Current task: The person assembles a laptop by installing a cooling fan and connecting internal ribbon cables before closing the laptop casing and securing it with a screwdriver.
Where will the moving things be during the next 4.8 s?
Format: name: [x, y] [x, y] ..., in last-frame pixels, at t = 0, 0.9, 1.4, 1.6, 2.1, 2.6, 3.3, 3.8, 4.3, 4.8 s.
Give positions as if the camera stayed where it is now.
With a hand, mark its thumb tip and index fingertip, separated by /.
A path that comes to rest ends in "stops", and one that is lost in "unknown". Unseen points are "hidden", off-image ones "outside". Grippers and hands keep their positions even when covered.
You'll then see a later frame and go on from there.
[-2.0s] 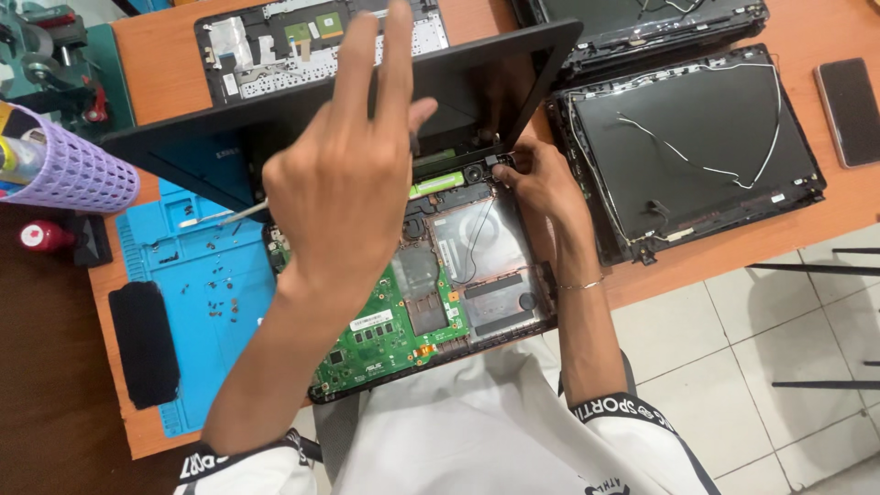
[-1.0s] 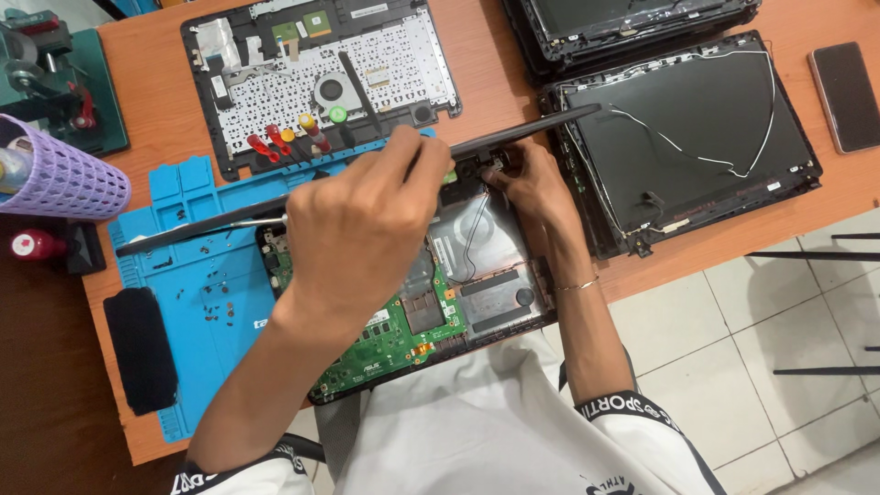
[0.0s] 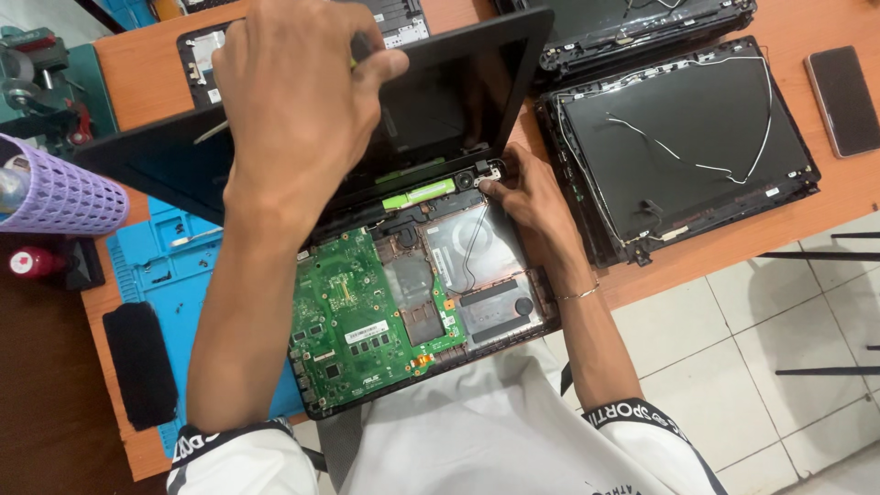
green and black screwdriver: [220, 128] [213, 252] [211, 300] [191, 306] [225, 283] [232, 278] [231, 272] hidden hidden hidden
left hand: [402, 58]/[364, 50] [376, 103]/[366, 77] [216, 267]/[226, 273] [201, 283]/[222, 286] [212, 267]/[216, 275] [218, 263]/[222, 271] [247, 262]/[237, 269] [259, 265]/[241, 253] [269, 261]/[251, 259] [265, 266]/[253, 265]
right hand: [481, 183]/[493, 160] [480, 184]/[498, 155] [460, 197]/[486, 147] [410, 219]/[420, 186] [318, 274]/[310, 247] [313, 278]/[310, 259] [311, 279]/[303, 258] stops

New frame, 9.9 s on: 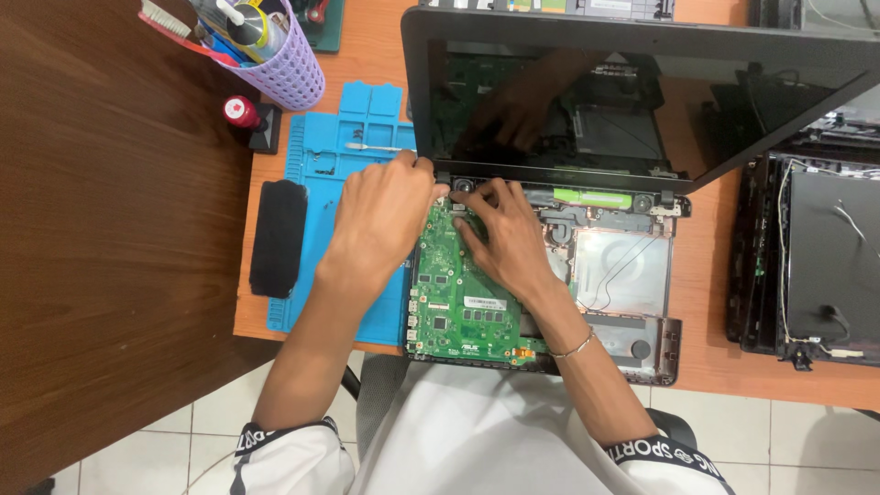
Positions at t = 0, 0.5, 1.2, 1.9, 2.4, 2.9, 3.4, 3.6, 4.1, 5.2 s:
green and black screwdriver: hidden hidden [377, 194] [354, 203] [351, 201] [350, 197] [360, 199] [383, 199] [411, 196] hidden
left hand: [437, 191]/[421, 176] [421, 190]/[421, 176] [377, 199]/[362, 195] [346, 208]/[339, 195] [347, 208]/[336, 197] [348, 203]/[336, 195] [356, 200]/[340, 203] [382, 199]/[369, 193] [407, 197]/[397, 190] [422, 198]/[426, 185]
right hand: [459, 223]/[456, 196] [459, 222]/[456, 195] [433, 217]/[431, 195] [407, 223]/[393, 201] [404, 220]/[396, 198] [403, 223]/[392, 195] [434, 218]/[429, 194] [451, 214]/[450, 196] stops

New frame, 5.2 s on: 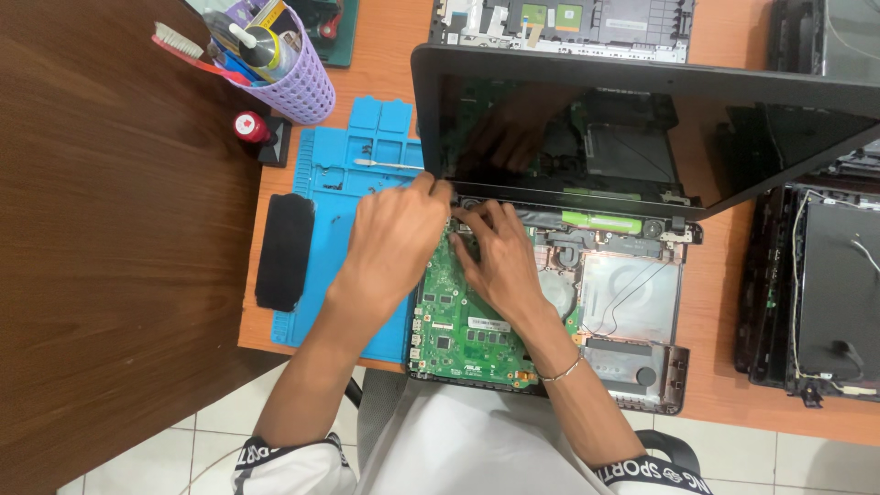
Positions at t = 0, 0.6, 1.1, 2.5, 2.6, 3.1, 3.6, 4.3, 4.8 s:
left hand: [426, 217]/[431, 205] [437, 211]/[430, 198] [421, 214]/[432, 191] [425, 209]/[422, 191] [430, 208]/[418, 193] [425, 209]/[420, 192] [414, 211]/[419, 188] [419, 213]/[423, 188] [422, 215]/[420, 197]

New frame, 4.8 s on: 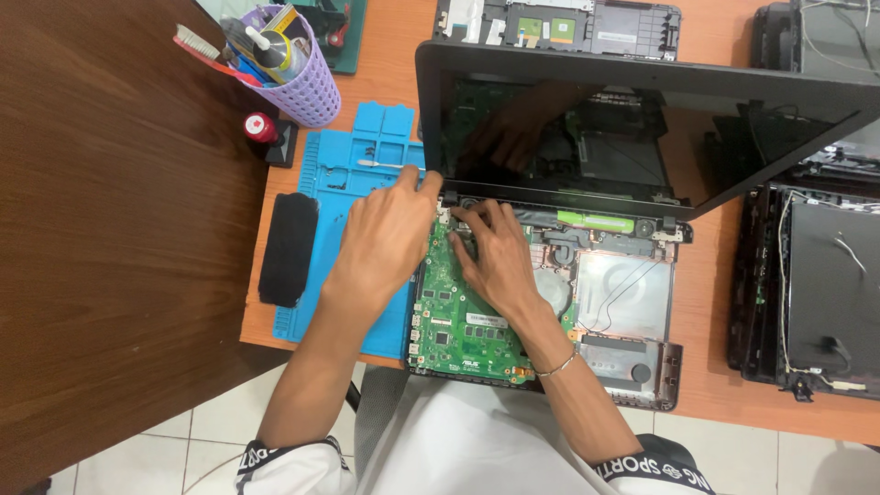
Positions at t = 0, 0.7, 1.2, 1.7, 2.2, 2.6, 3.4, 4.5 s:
green and black screwdriver: hidden [405, 210] [363, 231] [358, 235] [359, 235] [354, 242] [393, 214] hidden
left hand: [420, 211]/[419, 194] [408, 213]/[390, 210] [358, 240]/[346, 234] [356, 242]/[345, 237] [356, 245]/[344, 239] [350, 251]/[339, 243] [399, 216]/[387, 208] [433, 213]/[426, 204]
right hand: [453, 237]/[456, 213] [454, 235]/[455, 212] [415, 253]/[412, 222] [403, 261]/[404, 232] [402, 261]/[399, 227] [403, 261]/[399, 226] [468, 230]/[470, 210] [504, 229]/[514, 203]

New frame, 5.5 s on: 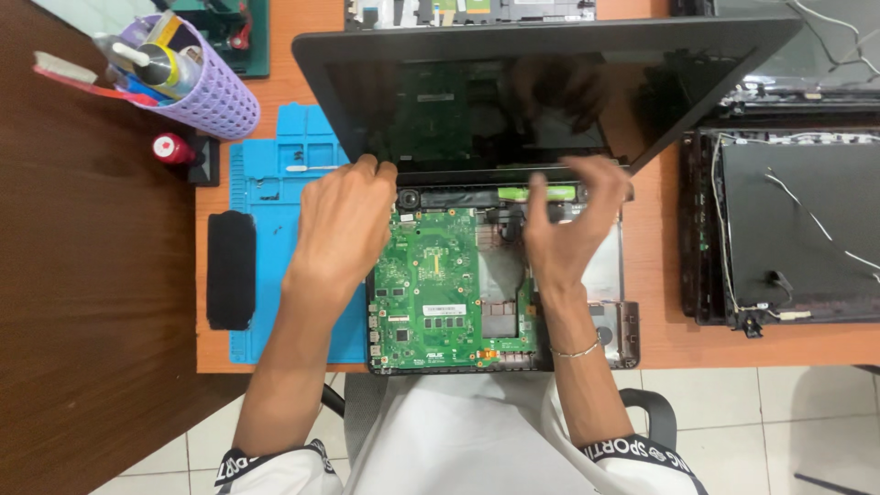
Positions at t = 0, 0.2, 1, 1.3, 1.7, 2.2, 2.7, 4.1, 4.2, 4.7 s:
left hand: [366, 197]/[378, 186] [365, 198]/[378, 184] [373, 193]/[377, 191] [384, 189]/[367, 197] [364, 199]/[372, 180] [362, 199]/[373, 176] [376, 189]/[364, 190] [368, 193]/[370, 171] [380, 193]/[368, 187] [377, 194]/[369, 175]
right hand: [535, 178]/[565, 161] [608, 163]/[700, 145] [586, 169]/[624, 135] [589, 167]/[627, 139] [594, 167]/[619, 143] [593, 171]/[621, 129] stops

